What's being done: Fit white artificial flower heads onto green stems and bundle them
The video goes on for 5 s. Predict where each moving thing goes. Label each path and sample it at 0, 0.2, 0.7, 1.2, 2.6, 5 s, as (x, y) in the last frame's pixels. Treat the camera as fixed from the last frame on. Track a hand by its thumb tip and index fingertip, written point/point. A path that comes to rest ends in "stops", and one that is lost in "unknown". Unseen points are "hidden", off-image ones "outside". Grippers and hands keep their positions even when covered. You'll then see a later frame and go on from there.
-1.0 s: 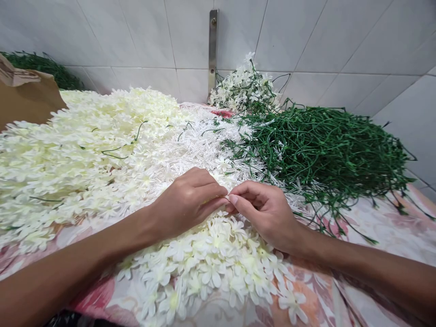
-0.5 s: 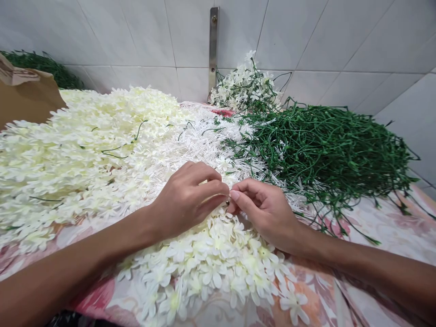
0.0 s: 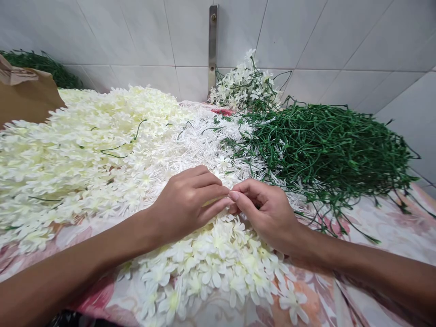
left hand: (229, 201)/(227, 199) (228, 200)/(229, 200) (227, 196)/(226, 199) (219, 183)/(219, 188) (100, 154)/(104, 146) unknown
right hand: (231, 194)/(229, 203) (232, 194)/(230, 204) (232, 192)/(231, 204) (237, 187)/(236, 199) (239, 184)/(238, 207) (230, 189)/(237, 213)

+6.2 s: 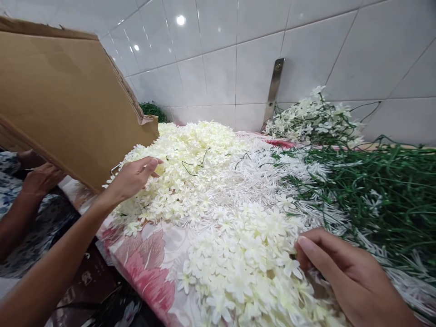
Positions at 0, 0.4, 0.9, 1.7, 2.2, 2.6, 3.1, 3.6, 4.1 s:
small clump of cream flower heads: hidden hidden (186, 165) (183, 146) (179, 143) (174, 144) hidden hidden hidden
left hand: (158, 161)/(162, 164) (171, 173)/(178, 168) (194, 169)/(199, 158) (189, 156)/(177, 156) (187, 152)/(177, 150) (187, 147)/(180, 143) (179, 155)/(173, 135) (186, 165)/(196, 145) (207, 159)/(222, 144)
right hand: (299, 239)/(305, 269) (300, 235)/(308, 270) (296, 235)/(306, 269) (294, 236)/(303, 267) (293, 236)/(304, 268) (294, 236)/(303, 268) (294, 237)/(300, 267) (291, 240)/(298, 264) (293, 238)/(298, 263)

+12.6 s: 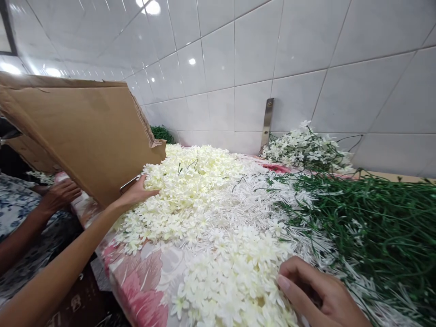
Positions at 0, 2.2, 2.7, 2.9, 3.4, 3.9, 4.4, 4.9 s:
white artificial flower head: hidden hidden (132, 144) (155, 163) (220, 218) (282, 266) (282, 270) hidden

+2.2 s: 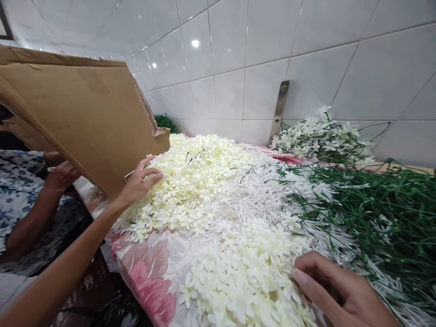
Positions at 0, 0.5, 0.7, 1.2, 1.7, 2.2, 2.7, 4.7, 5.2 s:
white artificial flower head: hidden (134, 130) (159, 150) (230, 210) (300, 263) (299, 266) hidden hidden hidden
left hand: (164, 174)/(162, 178) (164, 148)/(161, 154) (172, 155)/(166, 162) (233, 211)/(237, 209) (309, 268)/(299, 269) (295, 272)/(286, 269) (279, 259)/(278, 260) unknown

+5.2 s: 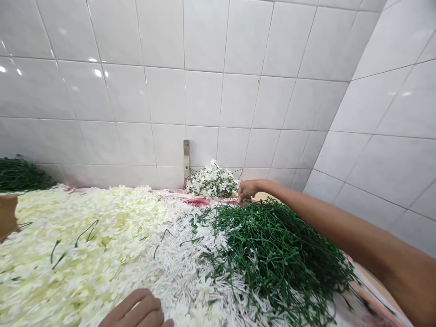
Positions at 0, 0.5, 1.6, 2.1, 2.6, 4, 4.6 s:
green plastic stem: hidden (240, 177) outside outside outside (278, 298) outside
right hand: (239, 202)/(239, 201) (244, 172)/(241, 174) outside/(275, 319) (262, 325)/(260, 322) (264, 307)/(260, 306) (264, 301)/(275, 319) outside

